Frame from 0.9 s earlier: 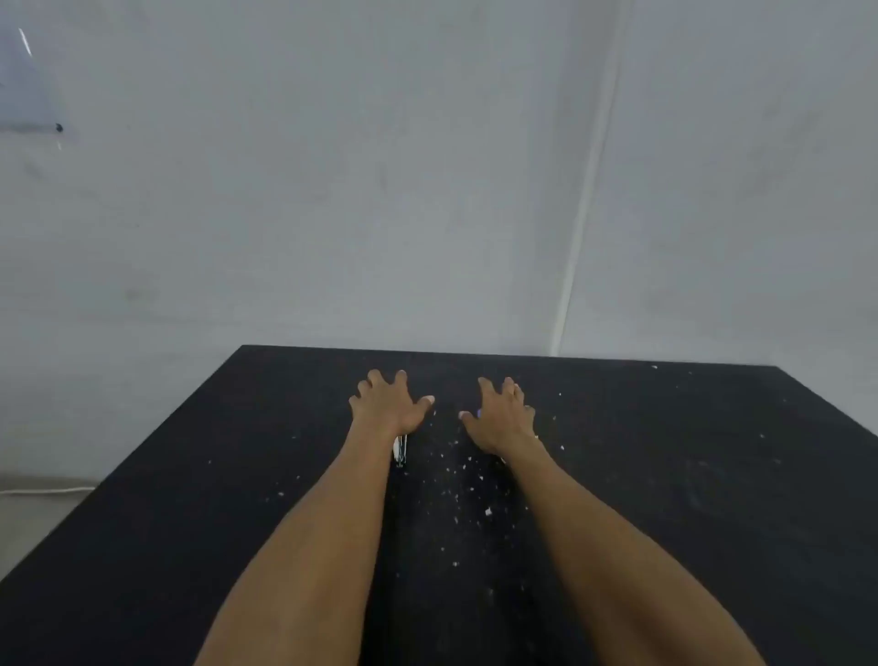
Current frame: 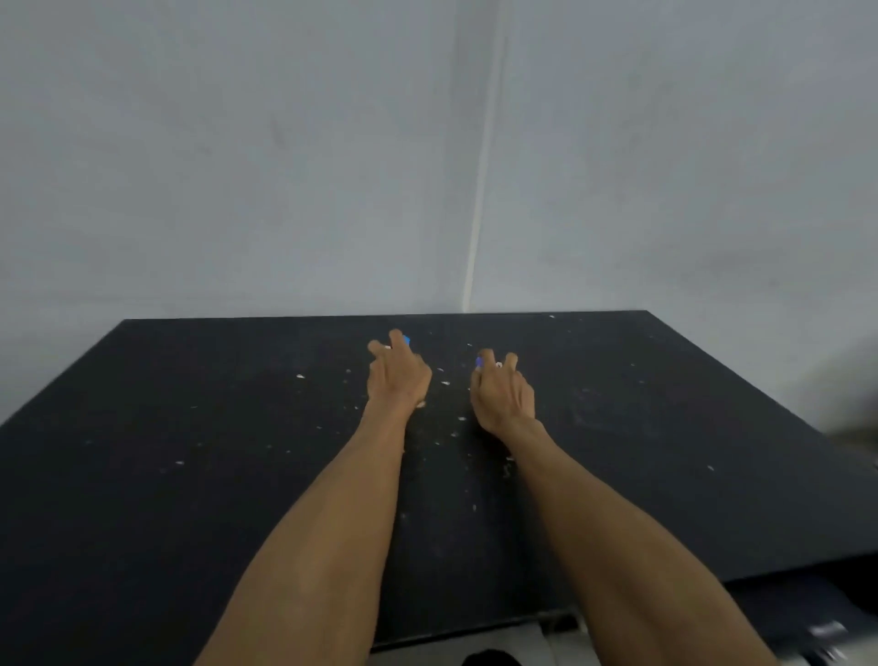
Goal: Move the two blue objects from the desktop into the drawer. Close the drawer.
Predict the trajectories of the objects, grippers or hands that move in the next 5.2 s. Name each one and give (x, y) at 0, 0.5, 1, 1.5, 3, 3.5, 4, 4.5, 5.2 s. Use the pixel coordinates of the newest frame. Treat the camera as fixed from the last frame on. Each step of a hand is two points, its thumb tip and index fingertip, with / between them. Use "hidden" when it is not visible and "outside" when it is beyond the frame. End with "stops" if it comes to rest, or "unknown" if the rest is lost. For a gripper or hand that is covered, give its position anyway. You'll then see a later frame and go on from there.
light blue stapler: (402, 345) (628, 408) (679, 436) (718, 452) (835, 623) hidden hidden hidden hidden
dark blue stapler: (486, 364) (748, 449) (859, 574) (832, 597) hidden (788, 598) stops
black desk drawer: (809, 612) (809, 612) (809, 612) (809, 612) (809, 612) (809, 612) (809, 612) (809, 612) (805, 642)
left hand: (411, 355)/(397, 339) (634, 417)/(619, 401) (680, 448)/(664, 429) (720, 462)/(705, 447) (857, 637)/(827, 610) (781, 623)/(749, 598) (746, 599)/(726, 597) outside/(861, 627) (636, 485)/(599, 446)
right hand: (478, 363)/(484, 359) (741, 445)/(756, 445) (844, 555)/(872, 570) (812, 584)/(840, 592) (835, 603)/(839, 596) (840, 608)/(846, 606) (830, 600)/(835, 603) outside (865, 650)/(834, 643)

